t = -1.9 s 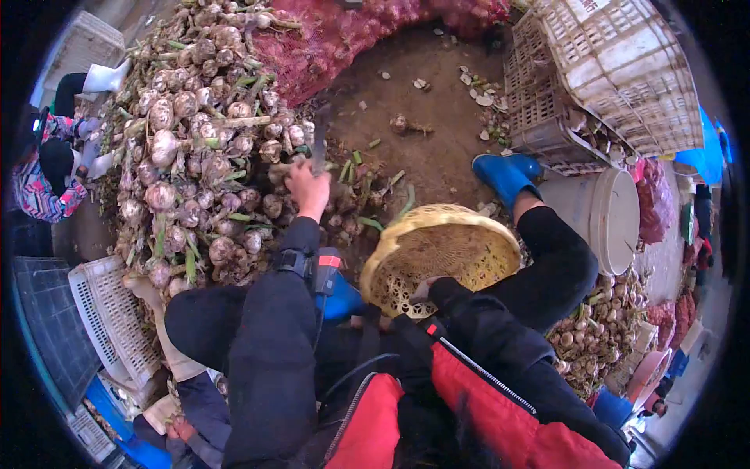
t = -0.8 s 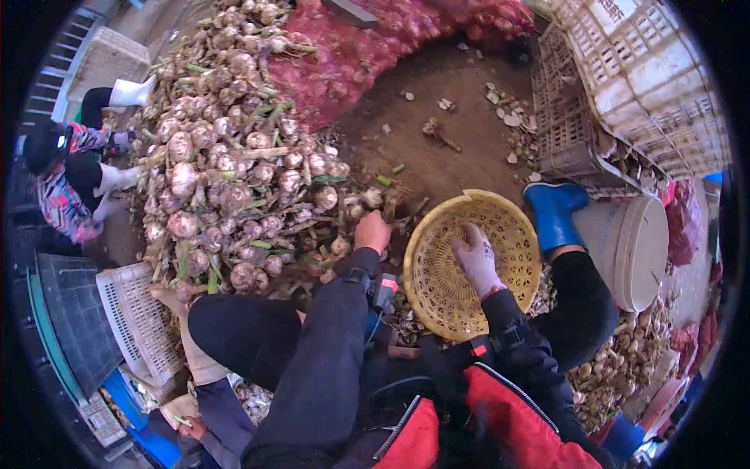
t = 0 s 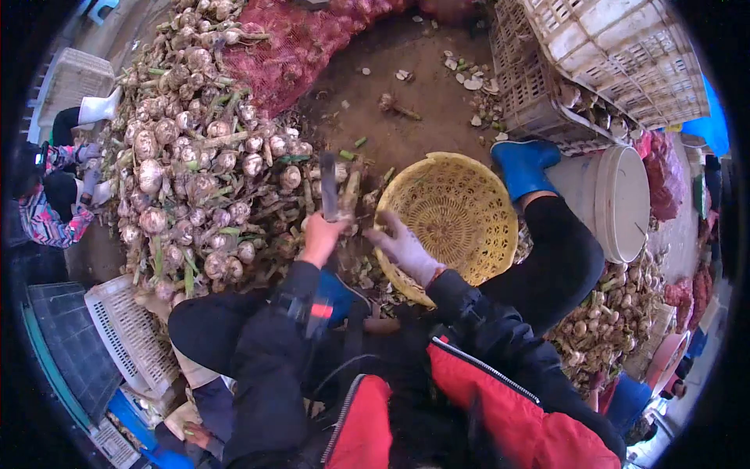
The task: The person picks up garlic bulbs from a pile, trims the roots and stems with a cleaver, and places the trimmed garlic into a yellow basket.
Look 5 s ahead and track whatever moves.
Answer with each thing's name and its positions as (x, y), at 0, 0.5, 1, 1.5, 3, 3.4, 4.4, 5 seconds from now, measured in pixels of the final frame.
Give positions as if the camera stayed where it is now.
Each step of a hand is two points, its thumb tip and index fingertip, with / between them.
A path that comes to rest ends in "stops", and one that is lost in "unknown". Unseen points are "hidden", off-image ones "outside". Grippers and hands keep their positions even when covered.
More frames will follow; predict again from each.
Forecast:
steel cleaver: (328, 188) (382, 237) (360, 241) (404, 264) (334, 204) (333, 201) (341, 216) (356, 209)
garlic bulb: (346, 220) (399, 245) (379, 232) (393, 235) hidden hidden hidden hidden
garlic bulb: hidden hidden hidden hidden hidden hidden (409, 233) (395, 243)
left hand: (343, 223)/(334, 219) (356, 256)/(352, 244) (366, 250)/(363, 230) (366, 266)/(366, 253) (346, 233)/(339, 226) (344, 229)/(335, 224) (332, 254)/(331, 237) (375, 258)/(373, 249)
right hand: (369, 230)/(378, 215) (381, 243)/(376, 243) (393, 258)/(372, 239) (384, 266)/(384, 228) (387, 238)/(395, 213) (385, 244)/(392, 221) (397, 243)/(390, 225) (385, 257)/(394, 205)

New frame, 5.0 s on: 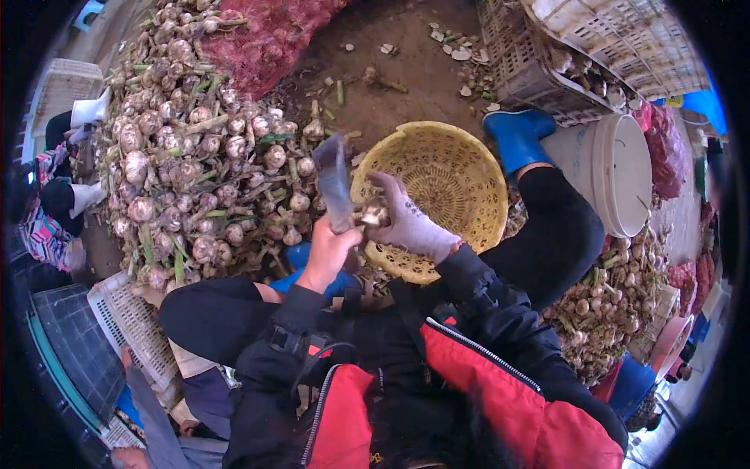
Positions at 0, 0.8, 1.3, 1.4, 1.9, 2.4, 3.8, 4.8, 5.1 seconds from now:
steel cleaver: (334, 182) (378, 216) (326, 164) (318, 165) (361, 204) (354, 186) (308, 150) (356, 216) (387, 234)
garlic bulb: (375, 215) (381, 200) (372, 206) (376, 199) hidden hidden hidden hidden hidden
small garlic bulb: hidden hidden hidden hidden (381, 230) (366, 201) (421, 163) stops
garlic bulb: (299, 202) (299, 202) (299, 202) (299, 202) (299, 202) (299, 202) (334, 175) (379, 209) (375, 211)
left hand: (355, 231)/(353, 223) (346, 230)/(346, 218) (324, 193)/(317, 186) (323, 191)/(316, 187) (345, 219)/(343, 204) (356, 217)/(355, 198) (341, 189)/(331, 185) (351, 225)/(346, 221) (349, 242)/(351, 228)
right hand: (365, 229)/(372, 175) (372, 232)/(375, 196) (368, 212)/(377, 183) (365, 213)/(374, 186) (365, 206)/(360, 219) (369, 205)/(355, 195) (353, 205)/(363, 176) (365, 230)/(368, 197) (364, 238)/(368, 199)

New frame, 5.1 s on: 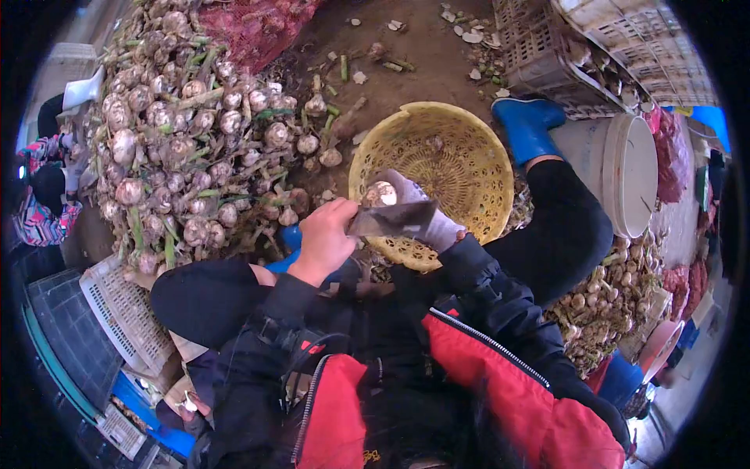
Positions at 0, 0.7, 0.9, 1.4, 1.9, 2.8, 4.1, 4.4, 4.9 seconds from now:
steel cleaver: (393, 219) (302, 163) (301, 147) (325, 166) (381, 209) (340, 178) (337, 171) (387, 218) (385, 208)
garlic bulb: (381, 195) (405, 152) stops
garlic bulb: (299, 199) (334, 185) (377, 193) (365, 198) (382, 188) hidden hidden hidden hidden
large garlic bulb: hidden hidden hidden hidden hidden (366, 196) (375, 195) (379, 189) (384, 188)
left hand: (351, 227)/(354, 212) (296, 192)/(286, 182) (319, 198)/(310, 185) (346, 215)/(350, 191) (340, 223)/(341, 207) (341, 215)/(342, 184) (351, 223)/(354, 211) (345, 226)/(343, 212) (346, 217)/(346, 205)
right hand: (367, 223)/(373, 181) (352, 212)/(352, 172) (360, 201)/(363, 191) (369, 205)/(366, 180) (372, 232)/(373, 178) (372, 219)/(359, 181) (365, 208)/(369, 189) (370, 232)/(376, 172) (369, 220)/(380, 172)

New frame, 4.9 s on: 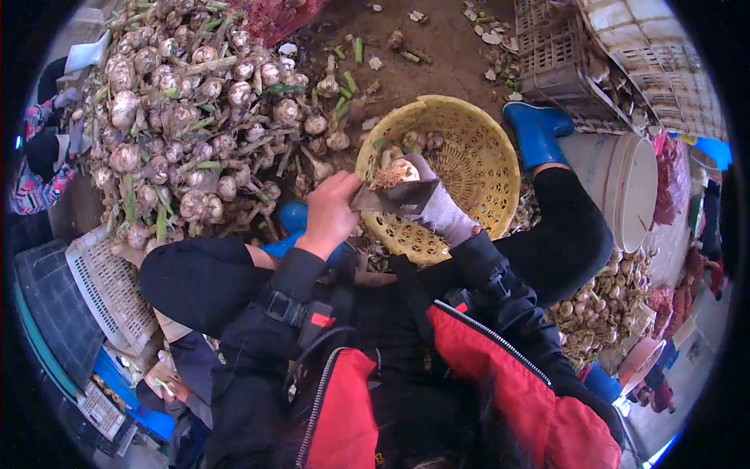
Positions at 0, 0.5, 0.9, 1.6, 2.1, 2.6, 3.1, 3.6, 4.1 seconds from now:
steel cleaver: (396, 197) (349, 161) (323, 142) (321, 184) (361, 186) (399, 197) hidden hidden hidden
large garlic bulb: (398, 176) (408, 201) (393, 152) hidden hidden hidden hidden hidden hidden
garlic bulb: hidden hidden hidden (407, 187) (393, 175) (399, 178) (425, 164) (407, 152) hidden
left hand: (355, 203)/(357, 189) (320, 185)/(311, 173) (329, 164)/(319, 155) (319, 195)/(319, 181) (370, 194)/(369, 188) (346, 205)/(356, 190) (362, 206)/(357, 195) (321, 177)/(316, 171) (322, 154)/(315, 145)
right hand: (380, 208)/(394, 160) (392, 227)/(393, 171) (389, 182)/(404, 147) (394, 192)/(391, 172) (389, 199)/(388, 162) (382, 212)/(389, 177) (426, 161)/(416, 147) (394, 175)/(411, 147) (602, 166)/(609, 154)

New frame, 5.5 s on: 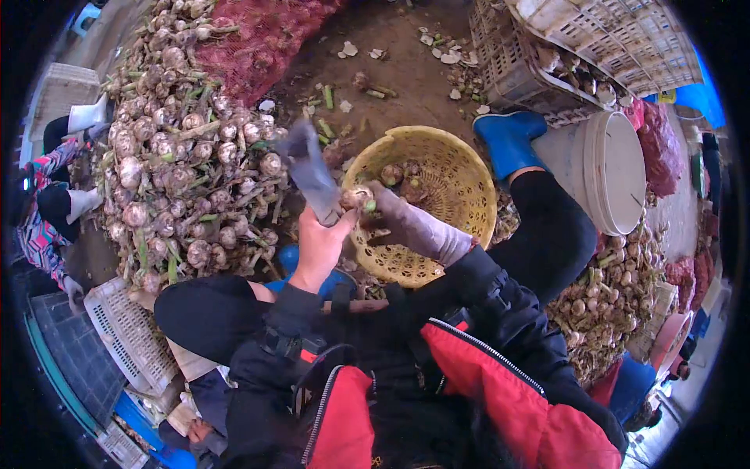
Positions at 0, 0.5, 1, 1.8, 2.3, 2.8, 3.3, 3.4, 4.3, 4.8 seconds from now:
steel cleaver: (309, 170) (391, 229) (312, 176) (379, 215) (376, 217) (370, 210) (364, 204) (344, 201) (319, 169) (374, 219)
garlic bulb: (357, 200) (375, 201) (377, 200) hidden hidden hidden hidden hidden hidden hidden
large garlic bulb: (271, 164) (271, 164) (271, 164) (370, 197) (380, 203) (399, 212) hidden hidden hidden hidden
garlic bulb: hidden hidden hidden hidden hidden hidden (378, 222) (375, 213) (356, 201) (373, 206)
left hand: (353, 217)/(350, 202) (347, 235)/(347, 220) (299, 205)/(296, 190) (338, 231)/(336, 212) (338, 231)/(338, 217) (313, 231)/(314, 215) (337, 230)/(337, 214) (320, 231)/(318, 218) (339, 204)/(335, 200) (331, 232)/(333, 218)
right hand: (372, 208)/(352, 197) (364, 235)/(364, 197) (367, 228)/(373, 186) (356, 227)/(359, 182) (367, 232)/(365, 197) (370, 232)/(367, 195) (365, 217)/(364, 212) (371, 219)/(372, 205) (350, 217)/(351, 183) (363, 242)/(357, 198)

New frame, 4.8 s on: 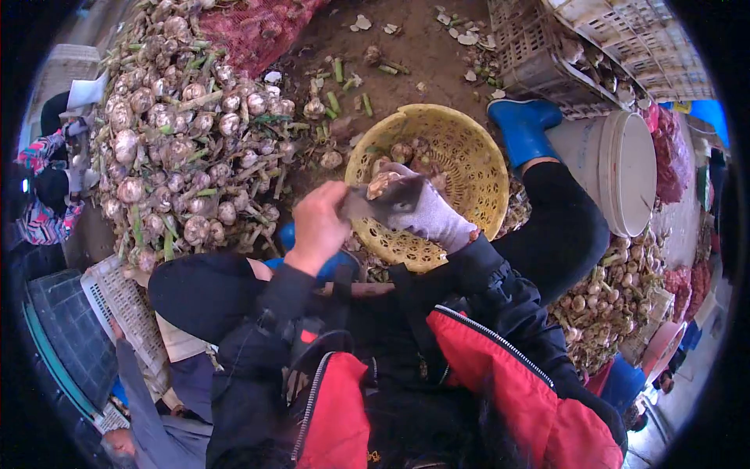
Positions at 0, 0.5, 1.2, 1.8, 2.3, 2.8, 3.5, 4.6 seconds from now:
steel cleaver: (384, 199) (373, 184) (311, 126) (401, 216) (363, 163) (343, 115) (363, 175) (383, 194)
garlic bulb: (330, 159) (330, 159) (339, 152) (383, 183) (376, 199) (395, 174) hidden hidden
left hand: (338, 211)/(340, 196) (345, 208)/(350, 185) (336, 156)/(336, 159) (354, 220)/(356, 203) (356, 212)/(362, 190) (340, 133)/(339, 121) (331, 200)/(332, 183) (345, 200)/(347, 187)
right hand: (374, 224)/(368, 176) (374, 192)/(370, 186) (368, 184)/(382, 141) (369, 215)/(380, 174) (370, 193)/(366, 170) (385, 185)/(393, 152) (386, 181)/(390, 162) (372, 203)/(376, 169)

